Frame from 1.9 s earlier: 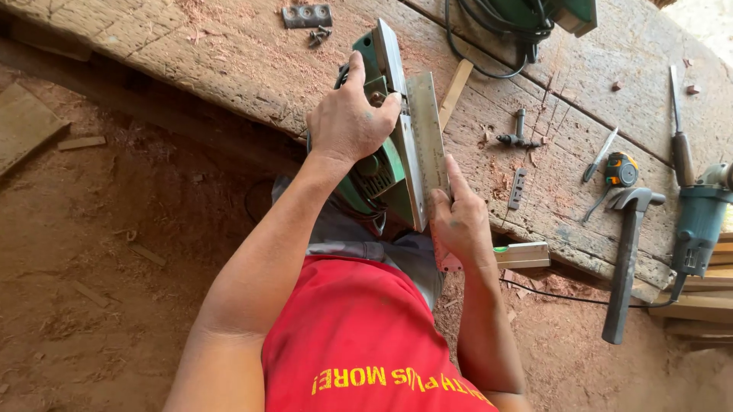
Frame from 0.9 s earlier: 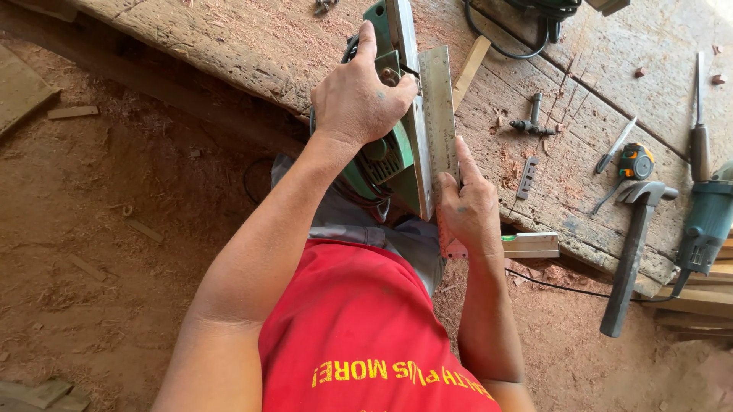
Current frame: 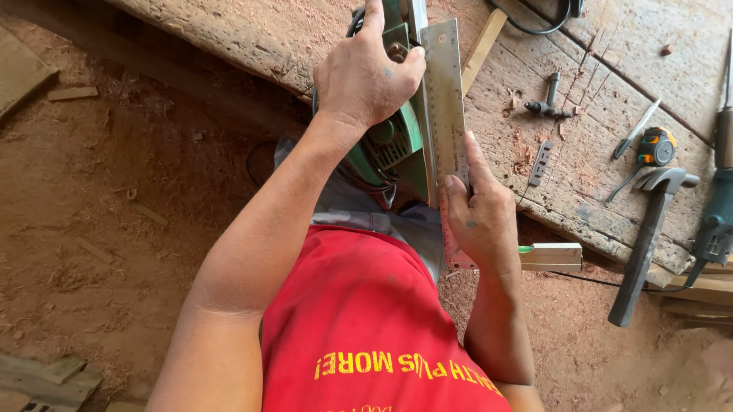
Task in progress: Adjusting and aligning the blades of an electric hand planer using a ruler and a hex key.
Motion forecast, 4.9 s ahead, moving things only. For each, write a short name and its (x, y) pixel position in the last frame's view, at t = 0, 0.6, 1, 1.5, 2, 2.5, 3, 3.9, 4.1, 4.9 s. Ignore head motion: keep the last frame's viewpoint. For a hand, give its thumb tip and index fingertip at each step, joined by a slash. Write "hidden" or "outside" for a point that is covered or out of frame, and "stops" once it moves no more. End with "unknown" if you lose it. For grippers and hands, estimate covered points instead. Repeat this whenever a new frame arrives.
green electric hand planer: (396, 105) (395, 106) (401, 104) (398, 106) (396, 105) (391, 104) (392, 104) (421, 87) (424, 84) (420, 80)
metal try square ruler with level: (450, 154) (451, 153) (464, 153) (460, 152) (461, 154) (452, 154) (453, 150) (613, 149) (625, 156) (625, 156)
small flat wooden stick: (481, 48) (481, 48) (481, 48) (481, 48) (481, 48) (481, 48) (481, 48) (481, 48) (481, 48) (513, 27)
left hand: (412, 55)/outside (414, 55)/(381, 4) (407, 54)/outside (405, 63)/outside (404, 56)/outside (406, 52)/(374, 0) (411, 54)/(384, 21) (431, 47)/outside stops
right hand: (453, 179)/(472, 131) (452, 179)/(471, 131) (461, 172)/(480, 130) (454, 171)/(472, 128) (455, 172)/(473, 130) (450, 180)/(469, 133) (449, 181)/(469, 133) (577, 127)/(586, 121) (510, 53)/(529, 52) (491, 32)/(487, 35)

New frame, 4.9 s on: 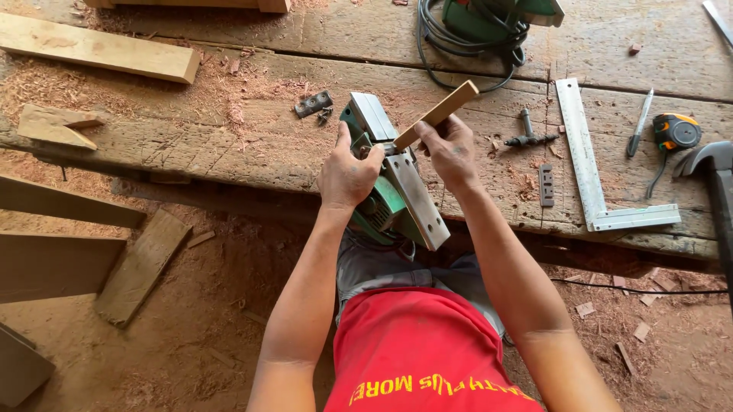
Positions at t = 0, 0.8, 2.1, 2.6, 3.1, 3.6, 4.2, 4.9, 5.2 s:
green electric hand planer: (387, 173) (389, 173) (375, 183) (378, 188) stops
metal try square ruler with level: (583, 160) (583, 160) (449, 198) (430, 205) (428, 206) (419, 212) (416, 205) (434, 206) (428, 205)
small flat wooden stick: (436, 114) (436, 113) (424, 129) stops
left hand: (379, 150)/(337, 123) (381, 150)/(339, 124) (370, 151)/(333, 129) (372, 155)/(334, 131) (374, 155)/(334, 132) (374, 154)/(335, 134) (374, 155)/(355, 147) (372, 154)/(336, 132) (374, 156)/(337, 132)
right hand: (422, 124)/(423, 126) (414, 136)/(415, 134) (461, 216)/(473, 169) (442, 226)/(447, 182) (441, 226)/(445, 183) (432, 235)/(437, 189) (428, 234)/(429, 188) (439, 227)/(446, 183) (433, 230)/(438, 185)

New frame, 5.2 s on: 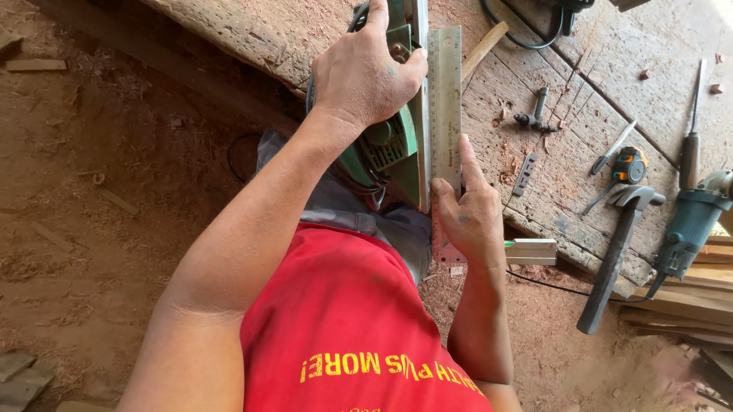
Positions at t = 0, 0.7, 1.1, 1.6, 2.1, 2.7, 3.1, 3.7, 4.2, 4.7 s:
green electric hand planer: (394, 103) (395, 102) (410, 89) (411, 87) (413, 85) (415, 82) (409, 86) (397, 95) stops
metal try square ruler with level: (446, 151) (470, 144) (489, 124) (506, 129) (506, 129) (506, 129) (513, 120) (455, 152) (453, 141) (454, 136)
small flat wooden stick: (481, 49) (481, 49) (481, 49) (506, 26) (535, 20) (473, 46) stops
left hand: (414, 55)/outside (410, 53)/outside (415, 25)/outside (416, 22)/outside (420, 25)/outside (421, 22)/outside (423, 35)/outside (414, 49)/outside (417, 49)/(393, 25) (420, 49)/(392, 44)
right hand: (439, 181)/(469, 133) (459, 160)/(491, 126) (487, 95)/(509, 82) (482, 43)/(485, 32) (497, 37)/(498, 32) (486, 83)/(511, 63) (486, 135)/(522, 111) (442, 175)/(473, 129) stops

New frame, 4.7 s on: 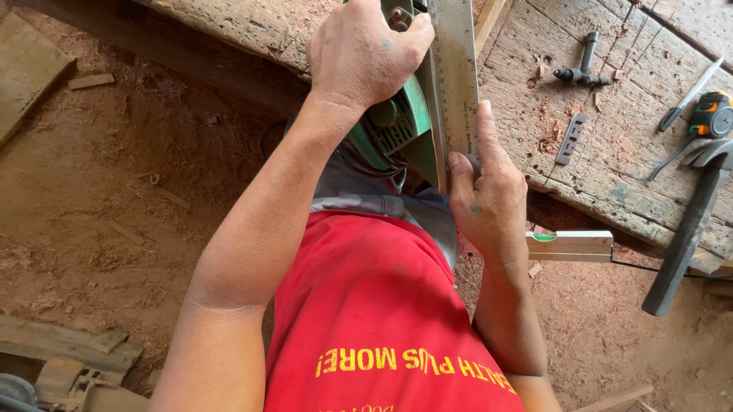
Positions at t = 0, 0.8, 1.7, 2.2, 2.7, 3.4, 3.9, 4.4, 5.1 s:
metal try square ruler with level: (460, 120) (470, 114) (467, 112) (464, 116) (469, 124) (461, 127) (457, 130) (459, 122) (530, 97)
left hand: (421, 20)/(393, 18) (414, 20)/outside (416, 18)/outside (418, 26)/outside (410, 24)/outside (415, 30)/outside (412, 25)/outside (418, 24)/(390, 8) (406, 4)/outside
right hand: (458, 158)/(489, 100) (465, 137)/(493, 86) (463, 140)/(490, 88) (461, 142)/(487, 90) (462, 149)/(495, 95) (455, 149)/(485, 96) (452, 158)/(483, 101) (454, 155)/(485, 98) (522, 108)/(553, 82)

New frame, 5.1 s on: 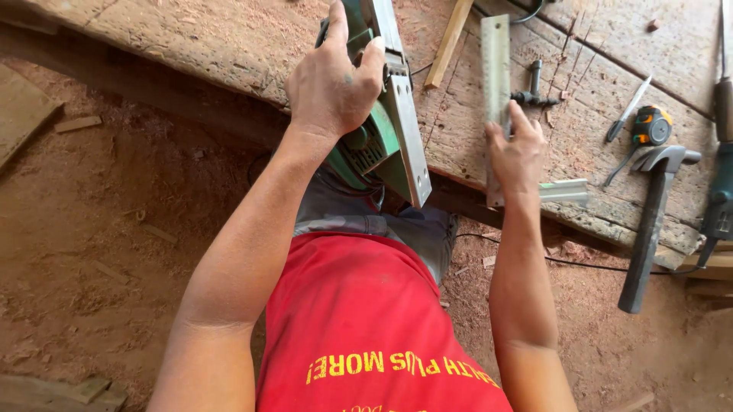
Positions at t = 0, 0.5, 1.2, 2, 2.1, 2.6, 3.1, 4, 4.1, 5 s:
metal try square ruler with level: (497, 117) (494, 106) (494, 106) (494, 106) (490, 108) (489, 121) (425, 149) (423, 146) stops
small flat wooden stick: (450, 40) (456, 39) (511, 7) (453, 46) stops
left hand: (372, 49)/(334, 1) (371, 43)/(330, 2) (374, 39)/outside (371, 40)/(332, 1) (371, 39)/(332, 1) (374, 58)/(326, 3) (377, 60)/(327, 4) (380, 66)/(344, 15) (380, 64)/(344, 15) (378, 69)/outside
right hand: (491, 127)/(515, 102) (438, 48)/(471, 31) (466, 25)/(470, 29) (472, 62)/(493, 41) (484, 93)/(513, 68) (481, 145)/(514, 105) (424, 179)/(447, 128) stops

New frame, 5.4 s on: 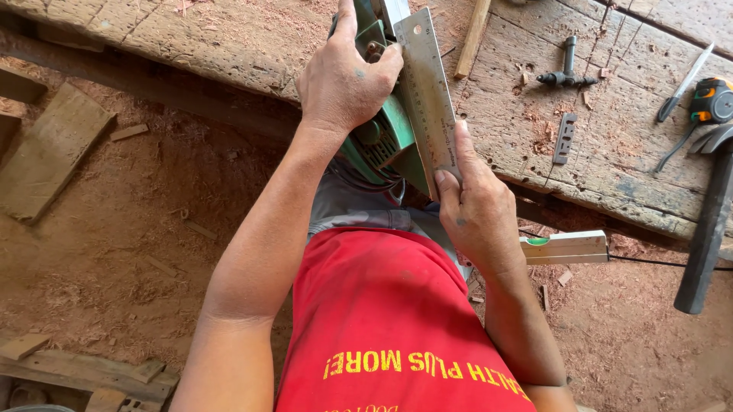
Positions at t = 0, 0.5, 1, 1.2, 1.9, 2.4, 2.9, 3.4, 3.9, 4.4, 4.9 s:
metal try square ruler with level: (438, 140) (507, 95) (451, 134) (452, 136) (437, 159) (439, 166) (439, 161) (445, 154) (441, 136) stops
left hand: (393, 53)/outside (384, 41)/outside (399, 54)/outside (401, 53)/outside (378, 53)/(345, 5) (384, 53)/(370, 47) (395, 63)/(368, 40) (382, 58)/(364, 39) (378, 51)/outside stops
right hand: (443, 175)/(463, 120) (499, 111)/(529, 76) (453, 160)/(476, 112) (456, 171)/(474, 122) (434, 177)/(450, 133) (435, 176)/(454, 134) (434, 174)/(453, 129) (440, 168)/(459, 126) (435, 152)/(453, 111) stops

